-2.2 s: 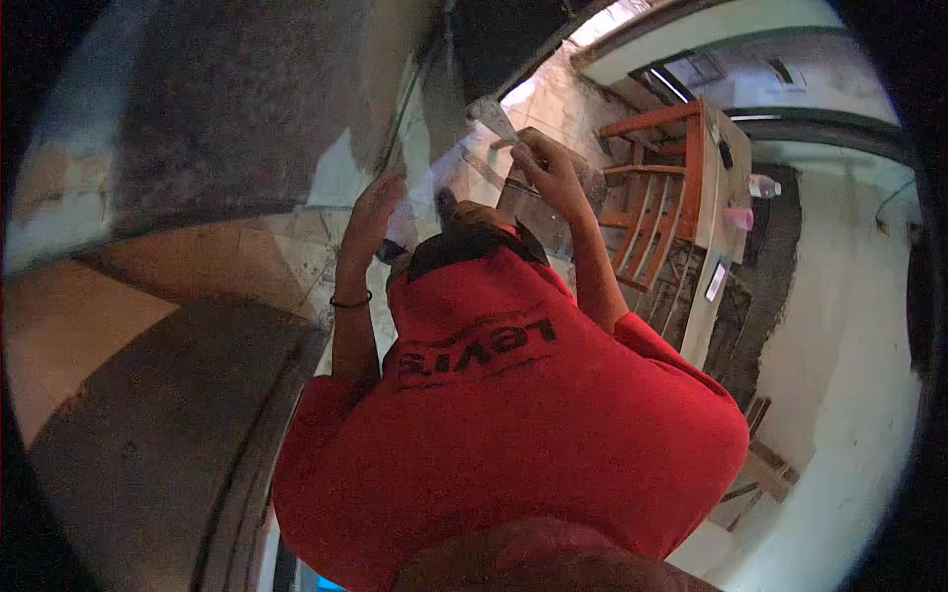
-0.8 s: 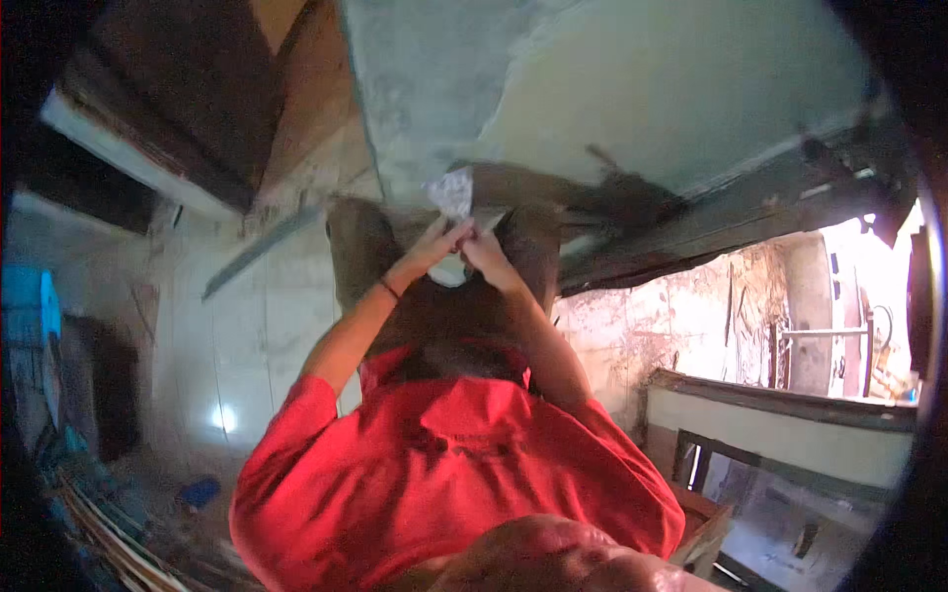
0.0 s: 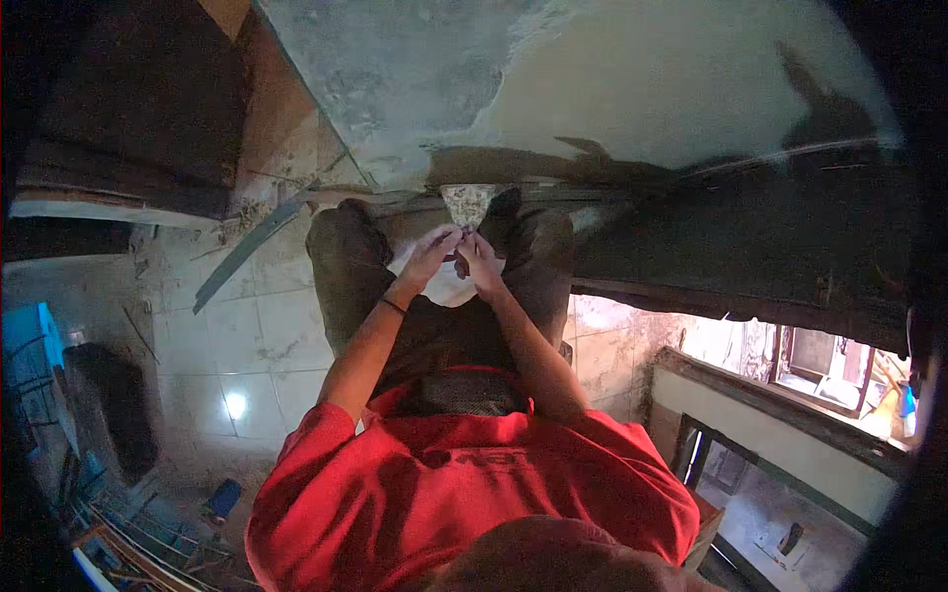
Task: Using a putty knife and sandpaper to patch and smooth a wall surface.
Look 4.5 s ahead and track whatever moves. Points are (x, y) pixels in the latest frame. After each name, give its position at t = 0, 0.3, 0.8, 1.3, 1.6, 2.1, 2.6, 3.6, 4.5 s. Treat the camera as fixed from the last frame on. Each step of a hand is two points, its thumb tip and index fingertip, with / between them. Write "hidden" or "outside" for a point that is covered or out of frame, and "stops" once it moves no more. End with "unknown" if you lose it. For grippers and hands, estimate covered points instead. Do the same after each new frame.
metal putty knife with yellowish handle: (467, 225) (465, 222) (465, 219) (461, 214) (459, 211) (458, 206) (456, 202) (476, 128) (464, 92)
left hand: (455, 237)/(463, 234) (453, 228)/(462, 230) (453, 226)/(460, 226) (450, 220)/(457, 218) (448, 216)/(456, 217) (447, 211)/(454, 216) (443, 207)/(453, 206) (460, 104)/(494, 118) (465, 82)/(490, 80)
right hand: (458, 243)/(460, 246) (457, 238)/(458, 244) (456, 236)/(459, 243) (453, 231)/(454, 236) (452, 229)/(454, 234) (449, 224)/(452, 230) (448, 221)/(454, 229) (511, 127)/(509, 111) (485, 102)/(473, 84)

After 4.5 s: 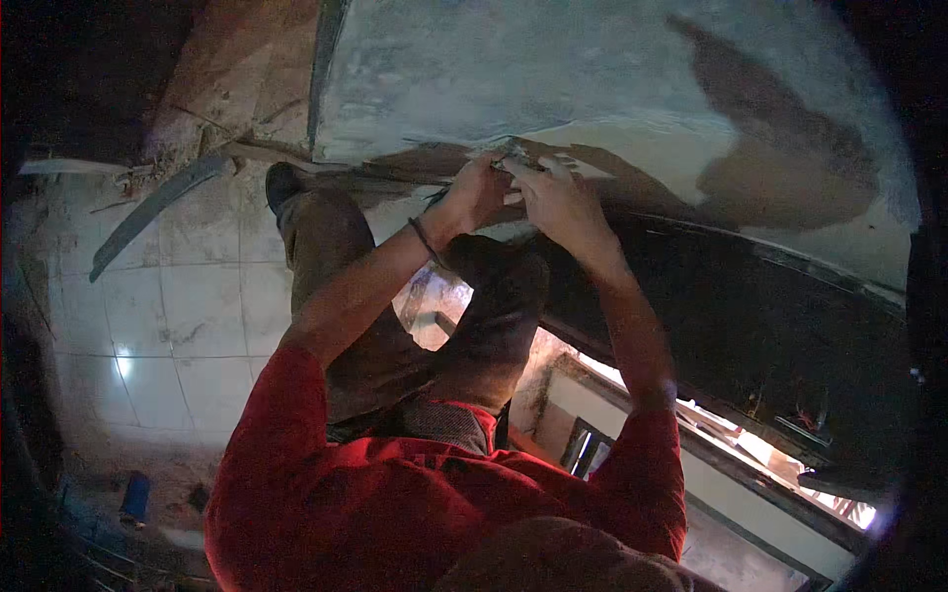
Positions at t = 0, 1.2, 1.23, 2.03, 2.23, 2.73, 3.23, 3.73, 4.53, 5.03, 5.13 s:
left hand: (504, 150)/(529, 156) (494, 152)/(518, 158) (493, 152)/(515, 158) (489, 152)/(511, 159) (491, 148)/(509, 153) (495, 159)/(511, 164) (495, 157)/(514, 162) (493, 155)/(509, 166) stops

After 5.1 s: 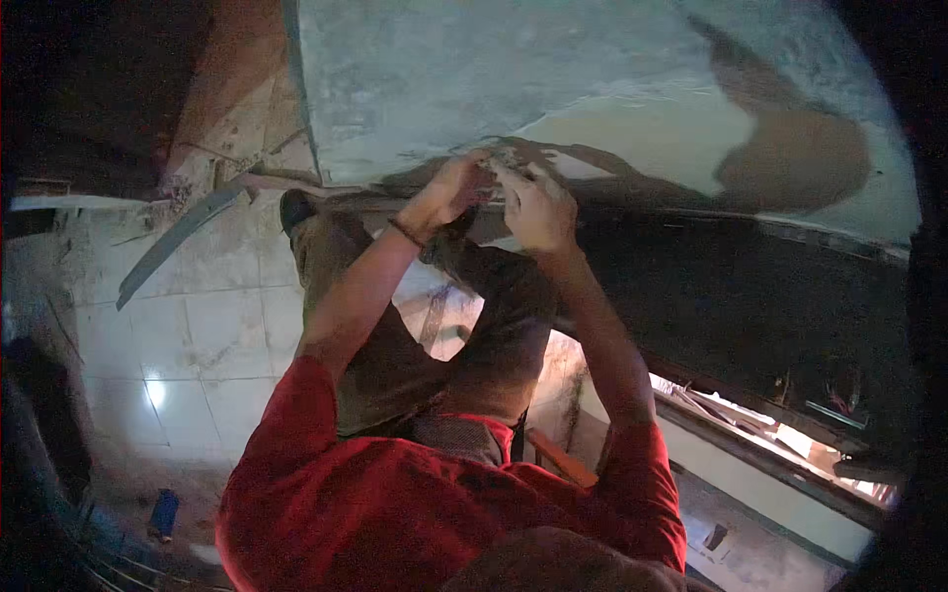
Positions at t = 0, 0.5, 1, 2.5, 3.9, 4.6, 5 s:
metal putty knife with yellowish handle: (490, 172) (491, 171) (492, 168) (501, 162) (503, 158) (460, 190) (465, 228)
left hand: (485, 157)/(503, 162) (484, 149)/(504, 158) (481, 146)/(503, 156) (494, 146)/(512, 153) (495, 146)/(509, 151) (454, 173)/(462, 175) (422, 227)/(423, 217)
right hand: (509, 191)/(498, 165) (514, 191)/(501, 163) (509, 180)/(498, 156) (515, 180)/(504, 157) (522, 178)/(512, 153) (473, 214)/(471, 197) (477, 231)/(461, 229)

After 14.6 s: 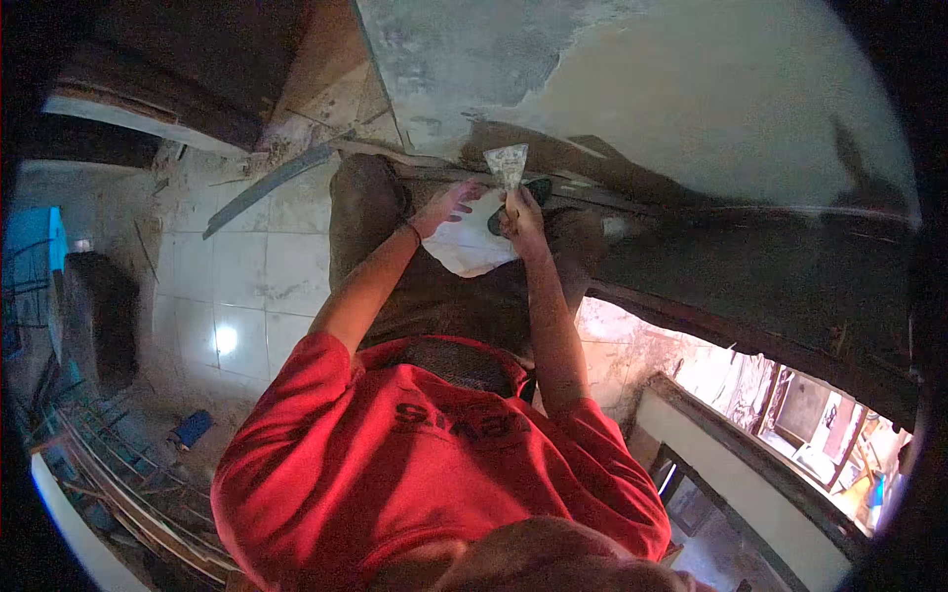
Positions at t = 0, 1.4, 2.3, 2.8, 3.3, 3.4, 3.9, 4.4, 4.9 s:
left hand: (467, 182)/(476, 185) (466, 183)/(476, 187) (469, 185)/(476, 188) (466, 188)/(473, 189) (462, 184)/(468, 185) (462, 181)/(468, 185) (465, 180)/(471, 182) (469, 195)/(473, 189) (477, 211)/(481, 207)

